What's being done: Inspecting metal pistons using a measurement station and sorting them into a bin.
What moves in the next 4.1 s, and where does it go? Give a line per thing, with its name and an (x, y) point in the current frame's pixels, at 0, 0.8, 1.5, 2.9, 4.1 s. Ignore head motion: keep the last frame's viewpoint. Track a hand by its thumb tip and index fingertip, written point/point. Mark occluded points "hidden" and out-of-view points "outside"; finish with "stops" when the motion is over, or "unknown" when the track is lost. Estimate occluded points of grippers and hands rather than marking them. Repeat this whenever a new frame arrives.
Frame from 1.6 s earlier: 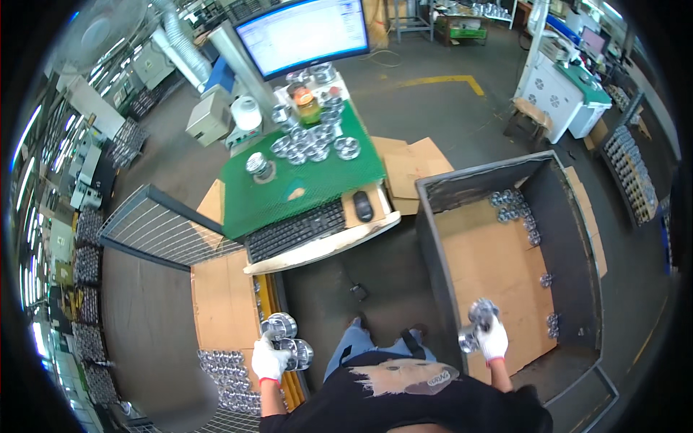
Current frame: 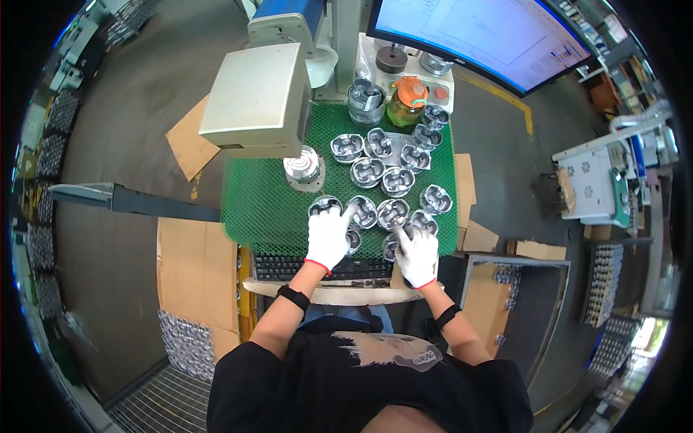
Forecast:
silver metal piston: (302, 165) (302, 165) (302, 165) (228, 280) (191, 267)
silver metal piston: (325, 210) (261, 218) (211, 262) (307, 166) (304, 165)
silver metal piston: (348, 240) (285, 220) stops
silver metal piston: (361, 211) (331, 222) (320, 221) stops
silver metal piston: (393, 213) (359, 213) stops
silver metal piston: (420, 225) (391, 215) stops
silver metal piston: (393, 248) (421, 226) stops
left hand: (346, 235)/(354, 207) (279, 210)/(261, 193) (183, 251)/(211, 233) (240, 292)/(227, 270) (222, 275)/(195, 230)
right hand: (402, 249)/(399, 229) (337, 225)/(350, 212) (225, 267)/(229, 239) (304, 172)/(305, 153) (310, 288)/(319, 275)

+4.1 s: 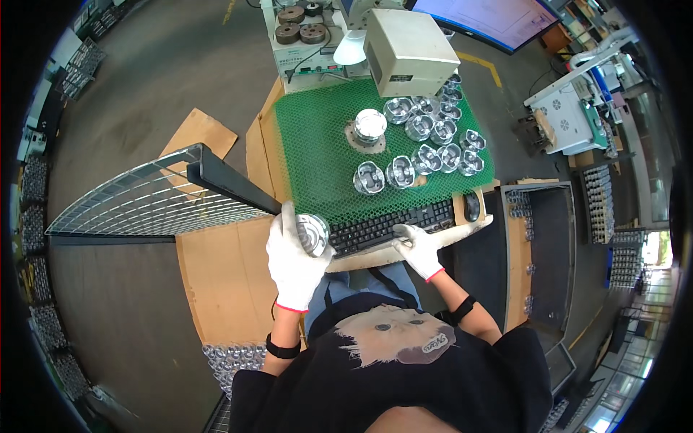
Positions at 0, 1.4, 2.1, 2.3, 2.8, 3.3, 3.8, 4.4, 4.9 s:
silver metal piston: (311, 234) (309, 109) stops
silver metal piston: (369, 126) (369, 126) (369, 126) (369, 126) (369, 126) (369, 126) (337, 183) (299, 254) (297, 280)
silver metal piston: (368, 178) hidden (366, 176) (362, 198) (282, 245) (383, 207) (422, 180) (353, 142) (358, 126)
left hand: (322, 249)/(286, 203) (294, 283)/(287, 280) (327, 248)/(315, 232) (307, 273)/(294, 259) (307, 261)/(283, 233) (345, 246)/(343, 221) (359, 142)/(347, 132) (312, 267)/(286, 254) (310, 291)/(283, 278)
right hand: (394, 242)/(397, 229) (311, 120)/(311, 117) (359, 182)/(365, 180) (359, 206)/(364, 203) (308, 213)/(284, 224) (388, 193)/(372, 202) (436, 171)/(412, 172) (368, 134)/(352, 131) (351, 131)/(355, 119)

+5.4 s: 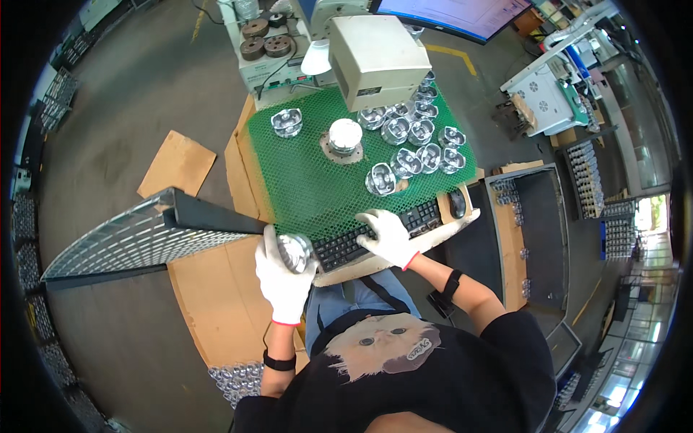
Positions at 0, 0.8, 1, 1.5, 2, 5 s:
silver metal piston: (293, 252) (306, 218) (299, 161) (292, 150) stops
silver metal piston: (344, 136) (344, 136) (344, 136) (344, 136) (344, 136) (293, 270)
silver metal piston: (380, 180) (380, 180) (380, 180) (380, 180) (381, 186) (336, 138)
left hand: (308, 263)/(269, 229) (283, 260)/(299, 253) (281, 276)/(288, 267) (302, 256)/(308, 252) (299, 257)/(300, 248) (309, 283)/(274, 259)
right hand: (362, 239)/(361, 217) (319, 211)/(318, 205) (310, 159)/(310, 153) (353, 259)/(353, 254) (372, 188)/(377, 188) (331, 155)/(335, 132)

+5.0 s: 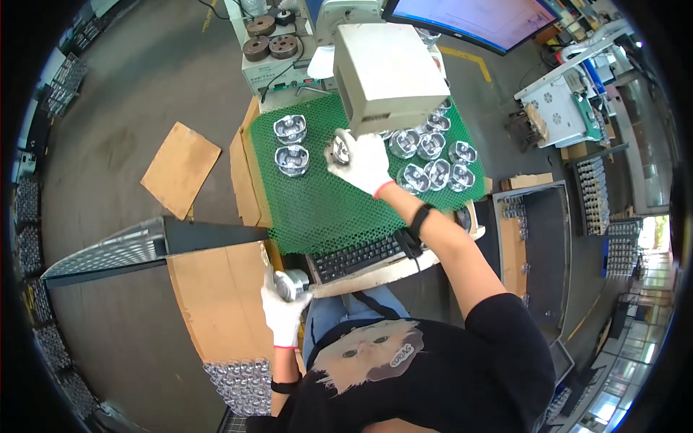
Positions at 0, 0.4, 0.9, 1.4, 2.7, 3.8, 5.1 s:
silver metal piston: (290, 285) (289, 272) (325, 279) (299, 193) (293, 192) stops
silver metal piston: (340, 149) (352, 148) (352, 148) (352, 148) (352, 148) (352, 148) (296, 301)
silver metal piston: (413, 179) (413, 179) (413, 179) (413, 179) (385, 221) (388, 260) (339, 150)
left hand: (306, 295)/(271, 270) (308, 276)/(264, 239) (302, 268)/(325, 271) (286, 292)/(290, 287) (296, 305)/(286, 294) (359, 264)/(337, 239) (315, 312)/(283, 292)
right hand: (334, 165)/(339, 141) (368, 248)/(369, 220) (336, 266)/(325, 250) (302, 193)/(309, 183) (381, 215)/(382, 216) (385, 250)/(368, 246) (337, 157)/(335, 143)

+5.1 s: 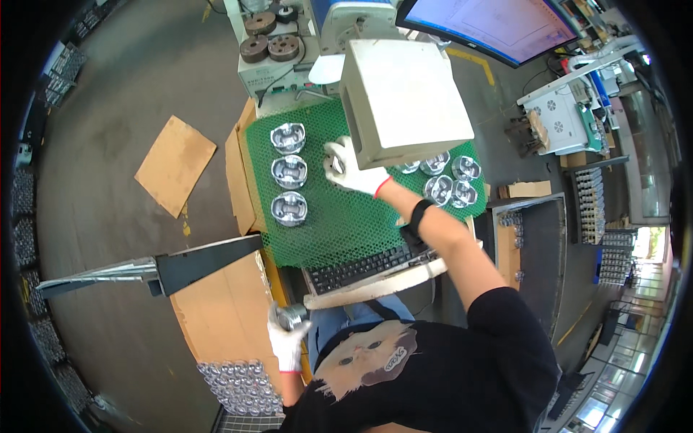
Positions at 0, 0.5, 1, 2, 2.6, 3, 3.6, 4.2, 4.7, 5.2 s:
silver metal piston: (291, 316) (292, 294) (309, 294) (321, 220) stops
silver metal piston: (337, 162) (350, 164) (350, 164) (350, 164) (350, 164) (350, 164) (350, 164) (333, 190) (319, 212) (286, 299)
silver metal piston: (439, 189) (439, 189) (439, 189) (439, 189) (432, 199) (363, 270) (280, 289) (420, 258) (382, 210) (341, 162)
left hand: (309, 325)/(278, 304) (308, 299)/(266, 266) (322, 295)/(280, 254) (285, 287)/(296, 283) (305, 261)/(307, 253) (305, 296)/(308, 283) (300, 298)/(266, 277) (356, 178)/(338, 157) (335, 227)/(304, 197) (301, 307)/(273, 288)
right hand: (334, 169)/(333, 155) (362, 216)/(372, 187) (368, 271)/(373, 247) (331, 218)/(332, 210) (427, 207)/(430, 207) (373, 248)/(352, 253) (316, 287)/(305, 267) (435, 239)/(414, 245) (349, 186)/(353, 157) (336, 171)/(332, 149)

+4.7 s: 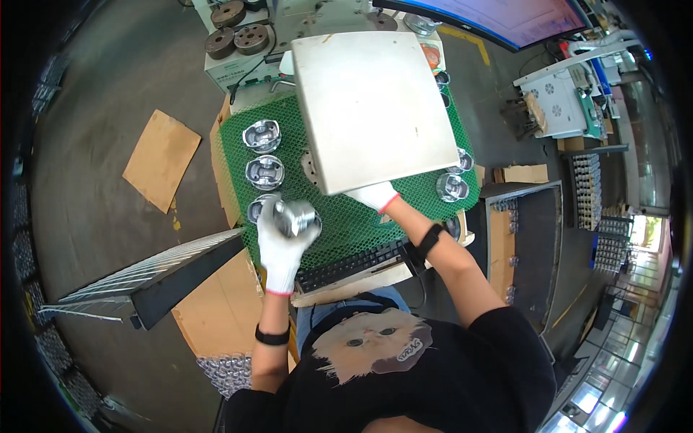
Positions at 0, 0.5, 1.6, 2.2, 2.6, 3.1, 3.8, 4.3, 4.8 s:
silver metal piston: (262, 135) (262, 135) (262, 135) (262, 135) (262, 135) (260, 139) (273, 286) (315, 409) (280, 371)
silver metal piston: (264, 172) (264, 172) (264, 172) (264, 172) (264, 172) (267, 170) (308, 297) (331, 397) (286, 371)
silver metal piston: (261, 209) (261, 209) (261, 209) (261, 209) (269, 206) (277, 252) (358, 277) (277, 356) (212, 345)
silver metal piston: (302, 224) (302, 224) (302, 224) (302, 224) (306, 215) (312, 240) (389, 259) (266, 318) (211, 338)
silver metal piston: (293, 218) (272, 301) (288, 303) (292, 252) (275, 247) (299, 283) (384, 299) (295, 363) (223, 352)
silver metal piston: (364, 208) (318, 158) (324, 162) (324, 162) (324, 162) (324, 162) (324, 162) hidden hidden
left hand: (314, 229)/(280, 198) (288, 306)/(260, 288) (309, 303)/(280, 275) (278, 253)/(301, 244) (263, 250)/(278, 244) (271, 170)/(275, 160) (304, 291)/(297, 289) (330, 392)/(327, 394) (292, 369)/(287, 366)
right hand: (329, 180)/(333, 149) (314, 167)/(308, 143) (327, 288)/(313, 264) (304, 250)/(315, 246) (282, 235)/(276, 207) (300, 261)/(291, 251) (387, 287)/(372, 271) (291, 349)/(283, 347) (219, 341)/(215, 341)

